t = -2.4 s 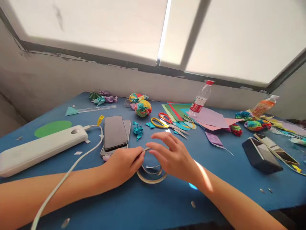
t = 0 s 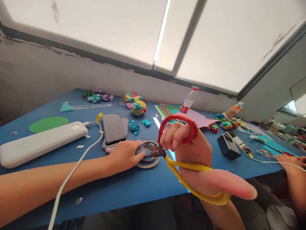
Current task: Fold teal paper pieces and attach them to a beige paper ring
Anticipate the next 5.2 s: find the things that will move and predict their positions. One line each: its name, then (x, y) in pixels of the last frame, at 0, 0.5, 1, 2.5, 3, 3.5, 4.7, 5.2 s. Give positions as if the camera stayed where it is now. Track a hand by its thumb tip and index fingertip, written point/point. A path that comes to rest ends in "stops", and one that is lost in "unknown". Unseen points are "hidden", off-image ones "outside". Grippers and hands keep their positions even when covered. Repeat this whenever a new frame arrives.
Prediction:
red and yellow scissors: (178, 155) (171, 153) (157, 148) (164, 134) (166, 139) (204, 124) (159, 132) (162, 135)
beige tape roll ring: (147, 155) (149, 155) (150, 156) (152, 158) (152, 161) (153, 156) (154, 159) (153, 160)
thin brown cardboard ring: (148, 152) (148, 152) (149, 154) (151, 156) (151, 158) (152, 155) stops
left hand: (145, 149)/(139, 153) (145, 151)/(140, 154) (139, 154)/(134, 158) (144, 156)/(135, 160) (143, 154)/(136, 159) (141, 149)/(136, 156) stops
right hand: (192, 136)/(179, 156) (179, 132)/(172, 152) (157, 141)/(157, 151) (181, 105)/(163, 125) (182, 113)/(171, 136) (232, 93)/(212, 116) (155, 131)/(153, 133) (154, 134)/(155, 138)

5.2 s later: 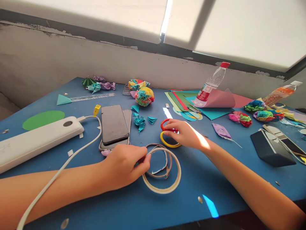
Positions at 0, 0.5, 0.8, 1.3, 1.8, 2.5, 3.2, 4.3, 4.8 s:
red and yellow scissors: (174, 133) (176, 131) (178, 123) (183, 128) (187, 133) (191, 134) stops
beige tape roll ring: (162, 171) (160, 170) (161, 171) (161, 167) (161, 222) (155, 216) (157, 197) stops
thin brown cardboard ring: (158, 161) (158, 161) (158, 161) (158, 161) (158, 161) (155, 149) (151, 149) (155, 138) (154, 147)
left hand: (148, 156)/(137, 165) (148, 155)/(138, 164) (147, 156)/(137, 165) (146, 154)/(137, 165) (146, 188)/(132, 199) (143, 188)/(133, 195) (149, 160)/(147, 160) (141, 147)/(146, 150) (144, 143)/(149, 138)
right hand: (163, 131)/(164, 136) (164, 129)/(165, 131) (169, 127)/(165, 129) (171, 125)/(176, 127) (165, 133)/(166, 132) (155, 150)/(154, 145) (156, 141)/(154, 145) (164, 136)/(164, 119) (159, 146)/(157, 125)

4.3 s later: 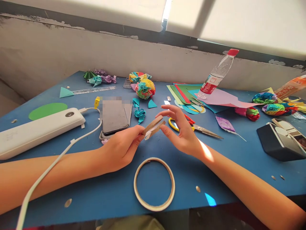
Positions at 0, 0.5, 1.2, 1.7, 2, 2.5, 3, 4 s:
thin brown cardboard ring: (153, 128) (151, 136) (155, 139) (168, 128) (160, 125) (164, 131) (166, 132) (164, 137)
left hand: (140, 137)/(144, 140) (142, 133)/(147, 127) (142, 123)/(142, 116) (161, 110)/(163, 108) (154, 107)/(154, 107) (159, 111)/(159, 115) (159, 115)/(159, 123) (160, 121)/(159, 127)
right hand: (162, 126)/(162, 108) (156, 136)/(155, 115) (161, 125)/(163, 108) (179, 110)/(177, 107) (173, 112)/(171, 110) stops

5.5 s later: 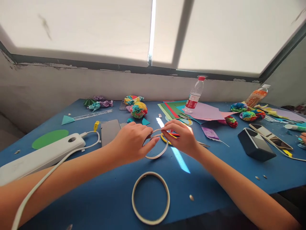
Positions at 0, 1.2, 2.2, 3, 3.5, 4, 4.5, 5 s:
beige tape roll ring: (151, 198) (151, 198) (151, 198) (151, 198) (152, 195) (148, 169) (151, 153) (154, 153)
thin brown cardboard ring: (155, 144) (154, 139) (153, 146) (152, 151) (154, 137) (284, 228) hidden hidden
left hand: (156, 137)/(151, 135) (155, 129)/(158, 128) (156, 136)/(160, 142) (152, 135)/(156, 133) (151, 220)/(149, 212) (143, 191)/(148, 184) (145, 163)/(148, 164) unknown
right hand: (163, 132)/(162, 133) (161, 133)/(161, 139) (160, 140)/(156, 138) (159, 142)/(162, 148) (162, 130)/(167, 136) (163, 130)/(166, 139) (162, 132)/(165, 137) (172, 123)/(173, 126)

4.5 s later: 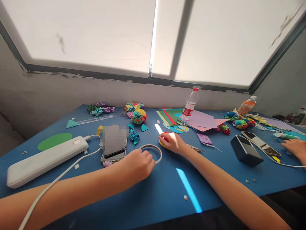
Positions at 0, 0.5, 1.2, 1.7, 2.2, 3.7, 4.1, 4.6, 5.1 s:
beige tape roll ring: (150, 155) (152, 155) (158, 155) (158, 155) (152, 154) (133, 148) (134, 154) (128, 152) (130, 151)
teal folded paper piece: (144, 128) (144, 128) (144, 128) hidden hidden (141, 162) stops
right hand: (160, 137)/(163, 142) (170, 129)/(171, 132) (166, 135)/(167, 134) (164, 138)/(164, 140) (154, 153)/(152, 151) (155, 158)/(151, 162) (156, 149)/(155, 152) (145, 167)/(148, 172) (145, 166)/(151, 170)

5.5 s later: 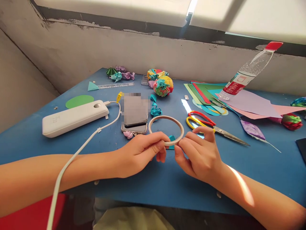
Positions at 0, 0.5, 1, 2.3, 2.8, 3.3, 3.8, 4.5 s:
beige tape roll ring: (166, 131) (166, 128) (167, 124) (169, 171) (161, 135) (161, 135) (159, 134) (169, 152)
left hand: (164, 143)/(172, 153) (164, 143)/(171, 150) (163, 144)/(172, 144) (173, 154)/(166, 161) (162, 141)/(158, 153) (164, 151)/(165, 154) (164, 147)/(163, 153) (168, 150)/(166, 163)
right hand: (177, 146)/(180, 156) (177, 145)/(181, 152) (182, 140)/(182, 145) (187, 152)/(179, 155) (182, 149)/(178, 146) (176, 149)/(171, 150) (175, 147)/(169, 149) (179, 173)/(171, 179)

